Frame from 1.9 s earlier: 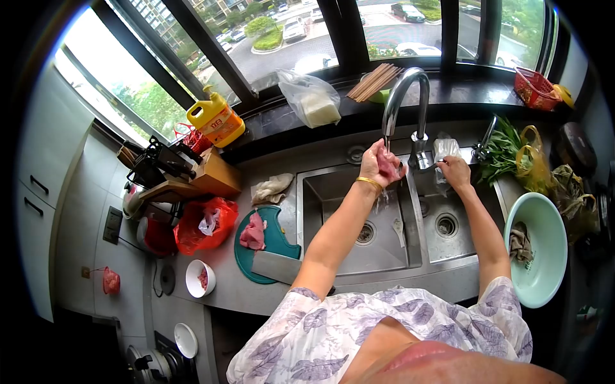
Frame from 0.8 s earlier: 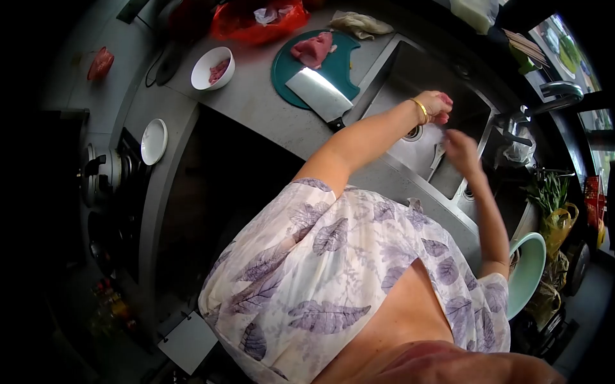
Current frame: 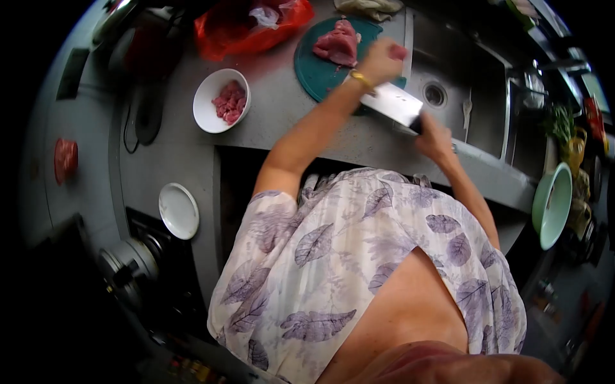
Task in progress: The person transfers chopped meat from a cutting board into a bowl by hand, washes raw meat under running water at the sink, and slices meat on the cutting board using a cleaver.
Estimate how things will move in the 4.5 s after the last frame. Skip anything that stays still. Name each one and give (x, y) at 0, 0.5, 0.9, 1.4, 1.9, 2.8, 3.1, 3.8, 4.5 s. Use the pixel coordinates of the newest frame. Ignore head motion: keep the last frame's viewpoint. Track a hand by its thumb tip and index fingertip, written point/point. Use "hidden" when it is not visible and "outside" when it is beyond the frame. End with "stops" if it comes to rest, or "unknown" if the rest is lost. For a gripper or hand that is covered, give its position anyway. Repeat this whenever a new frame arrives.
steel cleaver with black handle: (394, 104) (466, 88) (367, 68) (371, 60) (371, 54) (393, 58) (401, 63) (427, 95) (461, 80)
small piece of raw meat: (396, 53) (334, 77) (330, 66) (339, 55) (342, 46) (336, 69) stops
left hand: (400, 65)/(400, 52) (317, 88)/(319, 79) (334, 75)/(327, 64) (339, 62)/(341, 48) (350, 50)/(343, 35) (326, 45)/(319, 41) (352, 22)/(356, 10) (385, 28)/(387, 19) outside
right hand: (424, 134)/(423, 120) (458, 111)/(461, 110) (416, 99)/(417, 94) (446, 91)/(447, 85) (445, 86)/(445, 78) (480, 98)/(483, 92) (491, 105)/(492, 97) (500, 123)/(504, 118) (512, 125)/(521, 121)

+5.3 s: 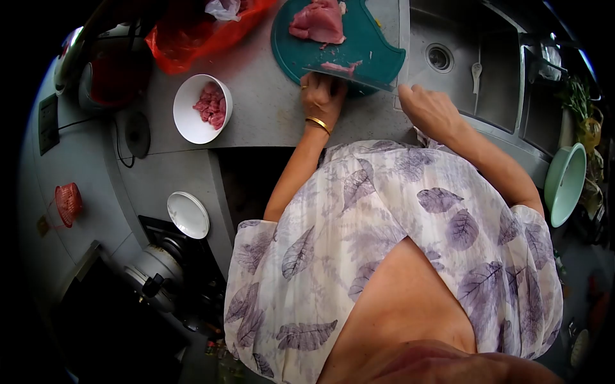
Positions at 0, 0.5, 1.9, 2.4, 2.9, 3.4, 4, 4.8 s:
steel cleaver with black handle: (354, 80) (302, 58) (281, 62) (325, 80) (302, 67) (279, 62) (299, 74) (313, 80)
small piece of raw meat: (336, 73) hidden (306, 66) (333, 76) (330, 75) (310, 66) (322, 74) (332, 77)
left hand: (340, 79)/(336, 70) (336, 81)/(335, 76) (334, 84)/(328, 81) stops
right hand: (410, 100)/(411, 96) (349, 73)/(352, 68) (332, 77)/(334, 67) (381, 91)/(384, 87) (359, 81)/(363, 73) (330, 73)/(333, 66) (343, 82)/(345, 75) (357, 88)/(359, 81)

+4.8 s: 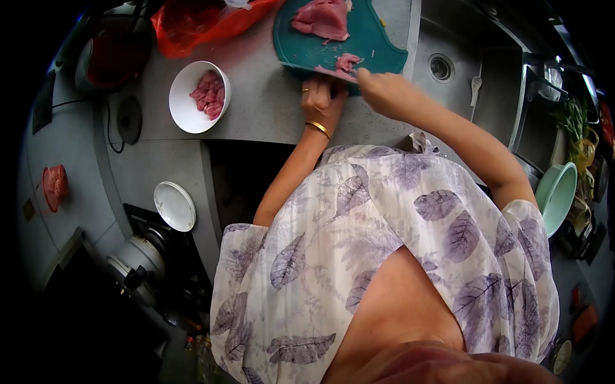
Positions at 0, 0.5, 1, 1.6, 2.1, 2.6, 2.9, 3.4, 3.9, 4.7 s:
steel cleaver with black handle: (319, 75) (329, 52) (333, 59) (315, 47) (301, 54) (324, 66) (329, 75) (315, 57) (296, 58) (295, 58)
small piece of raw meat: (336, 72) (332, 64) (339, 67) (335, 69) (334, 61) (341, 71) (345, 72) (338, 67) (335, 57) (332, 55)
left hand: (338, 84)/(334, 77) (329, 74)/(323, 72) (339, 76)/(336, 70) (339, 78)/(337, 73) (338, 79)/(337, 75) (334, 88)/(336, 82) (333, 90)/(335, 83) (329, 83)/(331, 77) stops
right hand: (362, 88)/(366, 82) (375, 73)/(381, 66) (383, 82)/(391, 77) (361, 69)/(366, 63) (348, 73)/(352, 67) (371, 86)/(381, 80) (374, 92)/(382, 86) (362, 77)/(368, 70) (338, 71)/(341, 61) (338, 68)/(343, 61)

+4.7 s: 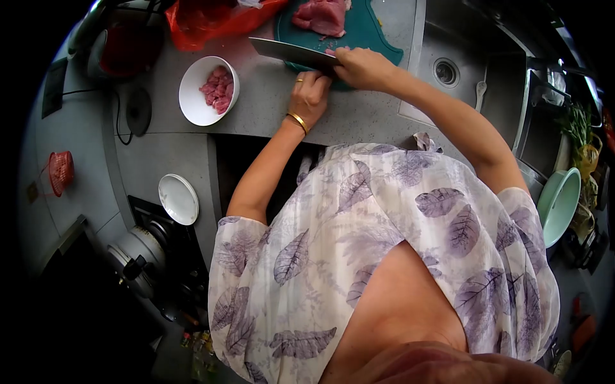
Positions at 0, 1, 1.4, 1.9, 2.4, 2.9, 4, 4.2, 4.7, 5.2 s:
steel cleaver with black handle: (298, 55) (341, 26) (351, 82) (331, 102) (351, 80) (371, 60) (356, 63) (353, 59) (346, 52) (317, 41)
small piece of raw meat: (334, 53) (350, 77) (326, 56) (332, 59) (340, 56) (347, 60) (350, 58) (343, 56) (345, 61) (342, 69)
left hand: (326, 80)/(328, 78) (355, 81)/(351, 72) (317, 49)/(316, 41) (335, 47)/(336, 41) (347, 62)/(340, 48) (355, 61)/(341, 55) (352, 62)/(349, 54) (351, 64)/(350, 58) (349, 66)/(342, 61) (348, 65)/(343, 63)
right hand: (339, 65)/(344, 58) (392, 52)/(401, 48) (407, 74)/(410, 65) (380, 79)/(381, 71) (432, 94)/(442, 90) (420, 88)/(428, 85) (411, 82)/(415, 79) (401, 78)/(404, 74) (393, 70)/(401, 67) (358, 58)/(367, 55)

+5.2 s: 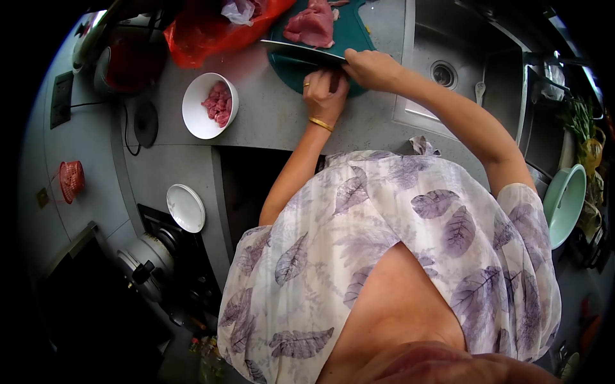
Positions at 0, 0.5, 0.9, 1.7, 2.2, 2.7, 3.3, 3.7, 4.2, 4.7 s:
steel cleaver with black handle: (307, 54) (322, 65) (307, 56) (312, 37) (340, 30) (338, 52) (336, 76) (331, 71) (346, 72) (320, 70)
small piece of raw meat: (334, 79) (328, 63) (331, 82) (330, 66) (321, 70) (329, 68) (329, 69) (330, 66) (324, 77) (330, 67)
left hand: (340, 75)/(335, 73) (338, 79)/(334, 76) (337, 89)/(324, 78) (326, 64)/(319, 60) (359, 79)/(361, 74) (316, 69)/(312, 65) (327, 80)/(319, 72) (329, 77)/(325, 71) (332, 79)/(318, 69) (328, 81)/(326, 77)
right hand: (349, 68)/(357, 64) (361, 82)/(371, 77) (351, 71)/(360, 65) (354, 52)/(362, 48) (387, 53)/(396, 52) (382, 78)/(390, 73) (385, 103)/(394, 99) (375, 94)/(379, 90) (387, 95)/(395, 92) (361, 89)/(370, 86)

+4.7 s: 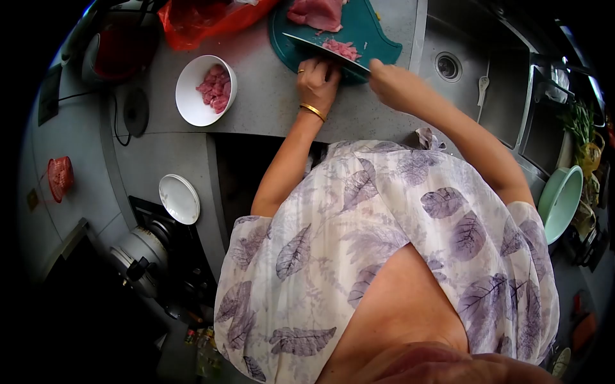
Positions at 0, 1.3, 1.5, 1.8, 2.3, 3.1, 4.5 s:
steel cleaver with black handle: (329, 55) (342, 46) (348, 50) (352, 47) (341, 58) (341, 62) (339, 72)
left hand: (335, 66)/(333, 63) (329, 66)/(330, 59) (337, 61)/(332, 53) (327, 57)/(322, 53) (333, 63)/(331, 61) (329, 67)/(330, 65) (325, 74)/(325, 74)
right hand: (371, 77)/(380, 74) (382, 74)/(393, 70) (386, 73)/(397, 70) (392, 75)/(401, 73) (384, 79)/(393, 75) (382, 82)/(391, 79) (382, 90)/(392, 84)

